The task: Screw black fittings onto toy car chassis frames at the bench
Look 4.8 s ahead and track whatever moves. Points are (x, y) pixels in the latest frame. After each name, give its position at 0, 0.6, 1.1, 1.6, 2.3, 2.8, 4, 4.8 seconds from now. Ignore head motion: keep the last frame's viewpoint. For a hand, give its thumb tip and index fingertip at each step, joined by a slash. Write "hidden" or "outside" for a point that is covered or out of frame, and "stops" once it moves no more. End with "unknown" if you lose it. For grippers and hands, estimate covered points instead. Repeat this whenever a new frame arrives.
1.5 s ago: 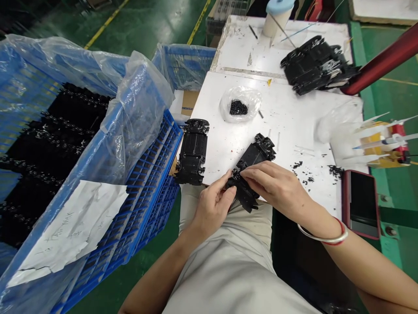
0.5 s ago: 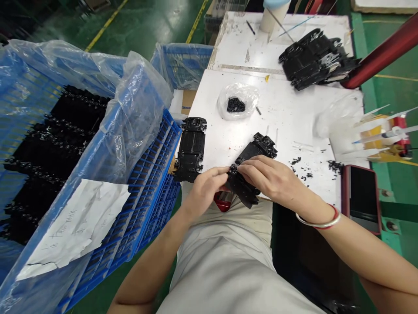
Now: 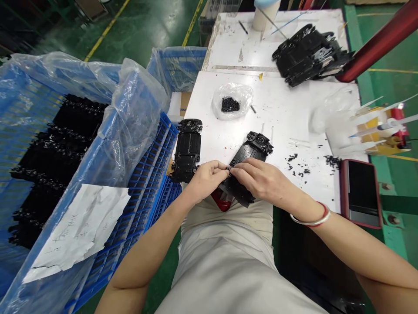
black toy car chassis: (248, 167) (249, 167) (257, 169) (269, 167) (268, 169) (231, 174) (219, 199) (217, 219)
black toy car chassis: (187, 150) (187, 150) (187, 150) (187, 150) (186, 147) (164, 149) (205, 212) (194, 216)
left hand: (230, 172)/(230, 173) (231, 175)/(232, 174) (231, 185)/(233, 182) (231, 184)/(230, 168) (197, 149)/(186, 141) (170, 143)/(170, 148) (208, 189)/(204, 199) (161, 209)/(177, 193)
right hand: (238, 175)/(236, 180) (246, 175)/(238, 171) (279, 172)/(276, 172) (281, 170)/(284, 177) (281, 174)/(283, 181) (245, 169)/(247, 177) (226, 190)/(238, 197) (204, 196)/(208, 194)

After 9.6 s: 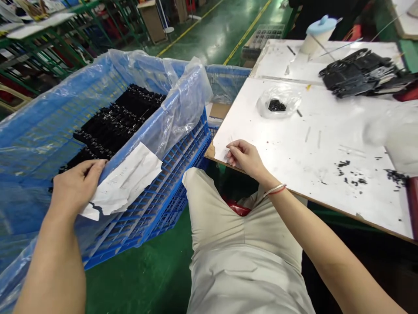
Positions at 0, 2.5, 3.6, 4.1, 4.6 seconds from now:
right hand: (229, 146)/(229, 148) (292, 176)/(282, 177) (288, 174)/(282, 171) (286, 173)/(280, 169) (285, 173)/(279, 169)

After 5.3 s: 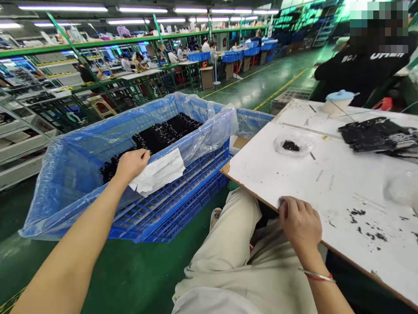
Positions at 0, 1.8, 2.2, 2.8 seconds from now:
left hand: (149, 153)/(148, 156) (156, 153)/(152, 156) (151, 153)/(148, 155) (159, 156)/(159, 154)
right hand: (286, 203)/(283, 200) (237, 196)/(235, 195) (239, 196)/(237, 194) (232, 212)/(233, 209)

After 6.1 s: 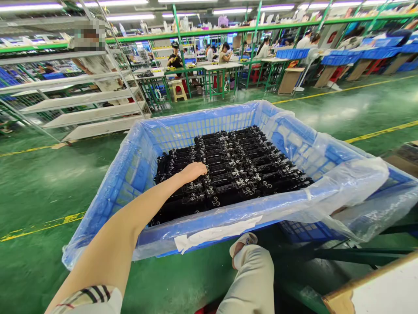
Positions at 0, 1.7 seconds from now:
left hand: (206, 178)/(206, 174) (178, 186)/(178, 183)
right hand: (241, 243)/(241, 242) (237, 266)/(239, 260)

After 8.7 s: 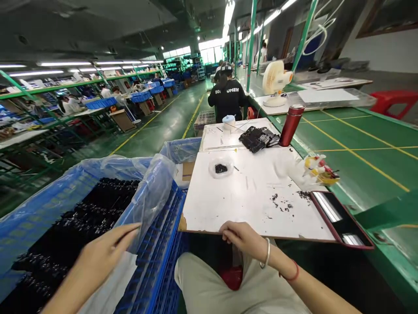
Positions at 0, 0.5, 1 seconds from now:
left hand: (136, 230)/(148, 222) (233, 172)/(236, 173) (220, 190)/(221, 189)
right hand: (226, 232)/(220, 236) (259, 188)/(253, 189) (260, 138)/(266, 137)

